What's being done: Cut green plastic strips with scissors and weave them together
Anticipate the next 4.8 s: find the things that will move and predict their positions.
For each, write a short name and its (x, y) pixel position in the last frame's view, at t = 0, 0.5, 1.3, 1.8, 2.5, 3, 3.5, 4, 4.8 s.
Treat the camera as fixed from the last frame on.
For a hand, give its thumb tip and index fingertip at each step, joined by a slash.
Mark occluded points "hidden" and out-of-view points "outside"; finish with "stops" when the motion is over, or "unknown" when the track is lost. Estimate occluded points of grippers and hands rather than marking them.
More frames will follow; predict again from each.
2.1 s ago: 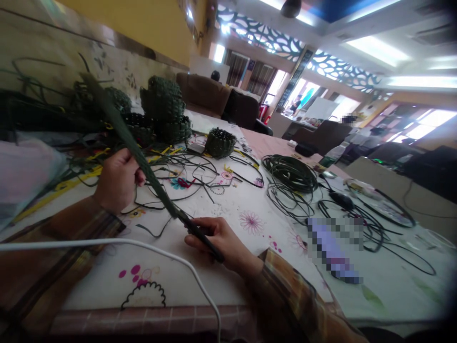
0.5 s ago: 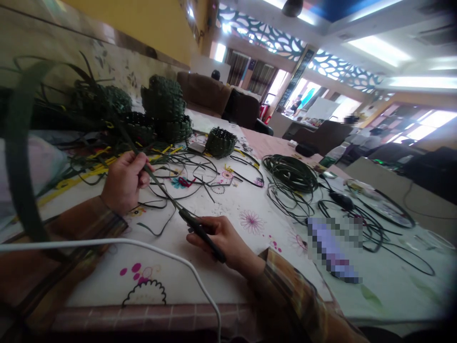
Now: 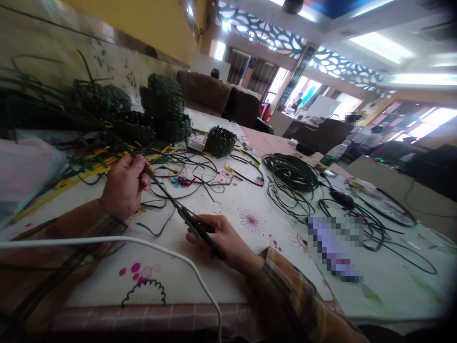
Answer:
long green plastic strip: (134, 154) (127, 149) (127, 151) (132, 156) (132, 156) (135, 157) (137, 157) (138, 159) (141, 162)
left hand: (144, 158)/(145, 164) (137, 154)/(136, 158) (138, 152)/(136, 158) (142, 159)/(141, 164) (142, 159)/(142, 165) (143, 159)/(144, 166) (143, 159)/(145, 165) (146, 163)/(146, 169) (150, 165)/(149, 171)
right hand: (184, 239)/(191, 236) (184, 241)/(195, 241) (184, 243)/(198, 244) (184, 243)/(193, 242) (184, 242)/(195, 242) (184, 240)/(190, 239) (184, 243)/(190, 239) (186, 240)/(192, 241) (187, 240)/(196, 242)

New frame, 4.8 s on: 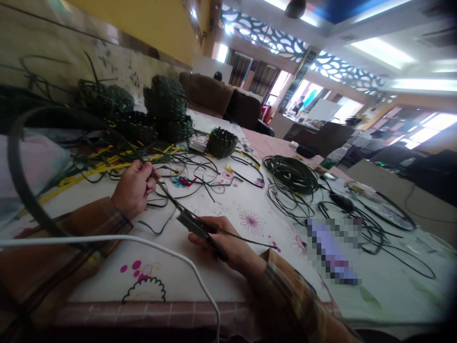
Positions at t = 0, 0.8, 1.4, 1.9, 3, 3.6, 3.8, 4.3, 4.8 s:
right hand: (188, 239)/(196, 241) (188, 237)/(191, 239) (188, 236)/(193, 239) (188, 238)/(191, 240) (187, 235)/(188, 237) (186, 237)/(188, 237) (185, 237)/(188, 236) (185, 238)/(188, 238) (185, 237)/(189, 240)

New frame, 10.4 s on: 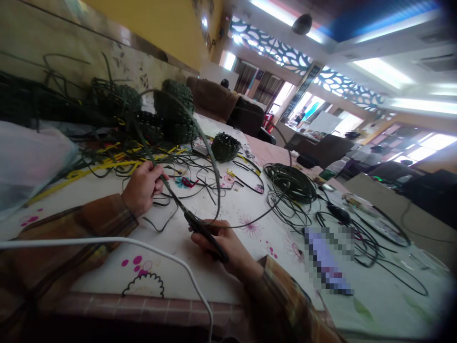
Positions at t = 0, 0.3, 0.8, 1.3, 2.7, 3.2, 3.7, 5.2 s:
right hand: (190, 235)/(189, 233) (190, 236)/(189, 237) (190, 236)/(189, 235) (190, 236)/(189, 234) (190, 236)/(189, 236) (190, 237)/(195, 241) (192, 236)/(192, 237) (190, 239)/(201, 243)

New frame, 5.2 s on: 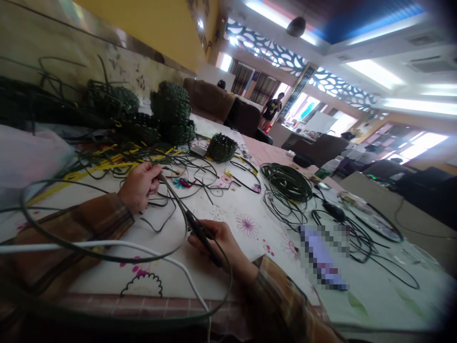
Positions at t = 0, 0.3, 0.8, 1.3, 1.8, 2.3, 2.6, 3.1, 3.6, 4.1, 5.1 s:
black-handled scissors: (196, 229) (197, 228) (198, 227) (199, 228) (199, 229) (199, 228) (199, 228) (198, 225) (200, 226) (203, 219) (203, 220)
long green plastic strip: (155, 167) (160, 171) (159, 169) (160, 169) (166, 174) (166, 175) (166, 176) (166, 175) (169, 177) (186, 193) (189, 210)
left hand: (163, 168)/(159, 172) (170, 172)/(163, 177) (165, 169)/(160, 174) (167, 169)/(166, 174) (171, 174)/(169, 179) (174, 173)/(165, 180) (173, 175)/(167, 181) (172, 174)/(168, 179) (176, 176)/(172, 181) (194, 194)/(184, 201) (197, 208)/(187, 214)
right hand: (188, 239)/(199, 243) (190, 238)/(197, 242) (189, 237)/(198, 241) (189, 238)/(203, 244) (190, 238)/(202, 244) (191, 236)/(196, 240) (191, 238)/(194, 240) (190, 236)/(197, 239) (191, 237)/(206, 243) (196, 229)/(201, 234) (195, 231)/(202, 236)

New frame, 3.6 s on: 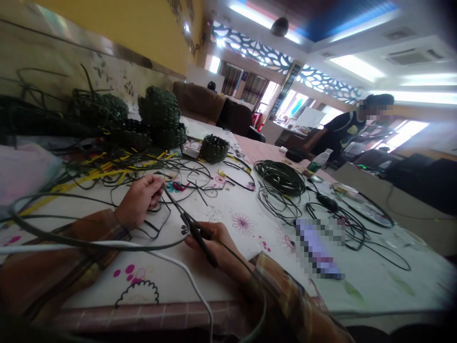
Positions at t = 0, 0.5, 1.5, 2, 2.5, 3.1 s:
black-handled scissors: (193, 229) (196, 222) (196, 223) (195, 220) (196, 221) (206, 204)
long green plastic strip: (160, 182) (178, 197) (182, 214) (185, 218) (186, 220) (168, 195)
left hand: (167, 181)/(163, 186) (186, 197)/(176, 205) (190, 211)/(180, 218) (193, 217)/(183, 220) (192, 218)/(181, 222) (173, 188)/(170, 193)
right hand: (184, 240)/(200, 245) (189, 232)/(196, 236) (188, 234)/(196, 238) (188, 232)/(191, 231) (190, 231)/(197, 238) (213, 215)/(210, 206)

